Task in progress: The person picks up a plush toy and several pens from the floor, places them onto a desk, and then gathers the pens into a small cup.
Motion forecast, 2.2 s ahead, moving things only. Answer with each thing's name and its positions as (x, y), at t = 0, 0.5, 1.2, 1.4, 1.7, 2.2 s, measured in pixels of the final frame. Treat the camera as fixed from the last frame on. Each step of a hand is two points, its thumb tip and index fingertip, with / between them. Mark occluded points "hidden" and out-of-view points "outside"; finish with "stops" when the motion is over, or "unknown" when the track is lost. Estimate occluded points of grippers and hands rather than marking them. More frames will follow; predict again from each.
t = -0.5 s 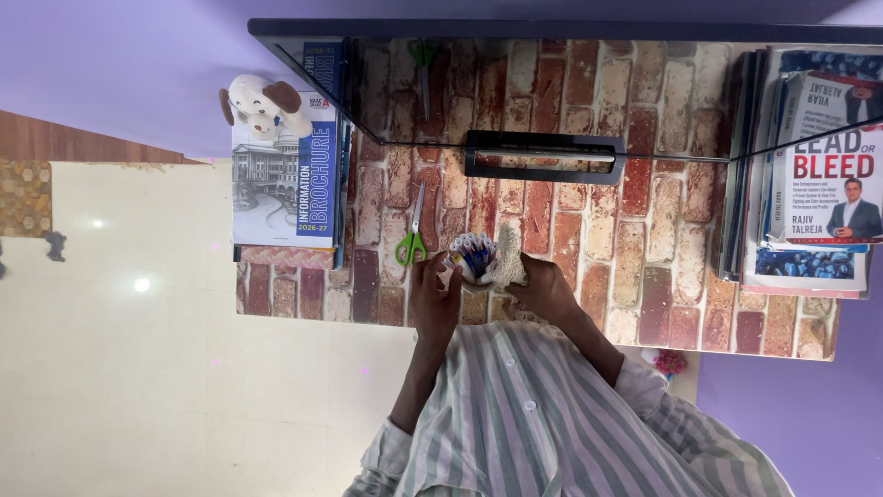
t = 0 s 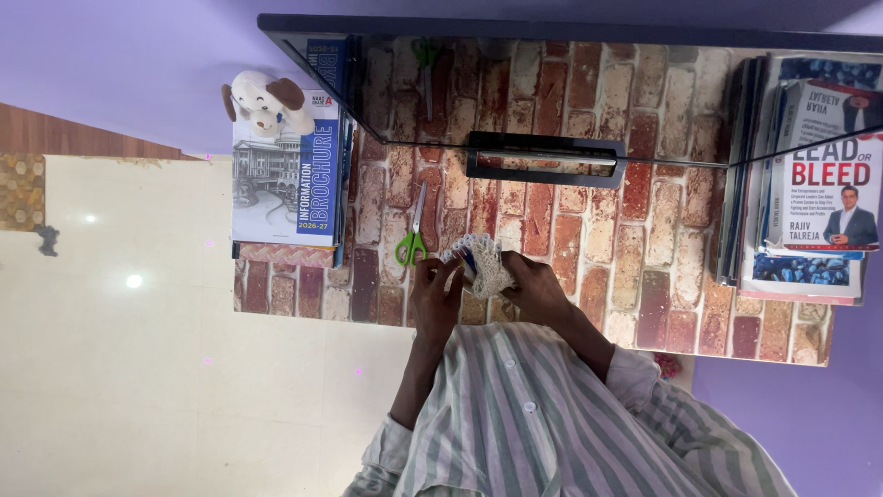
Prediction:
small white cup filled with pens: (466, 264) (476, 265) (480, 267) (480, 265) (482, 267) (485, 258)
beige knitted cloth: (487, 268) (515, 260) (519, 259) stops
left hand: (460, 272)/(456, 257) (486, 299)/(449, 251) (492, 297)/(475, 256) (490, 296)/(473, 255) (491, 298)/(481, 256) (489, 287)/(483, 253)
right hand: (499, 288)/(501, 256) (518, 273)/(520, 253) (515, 273)/(517, 258) (515, 272)/(516, 258) (514, 274)/(515, 262) (506, 267)/(511, 263)

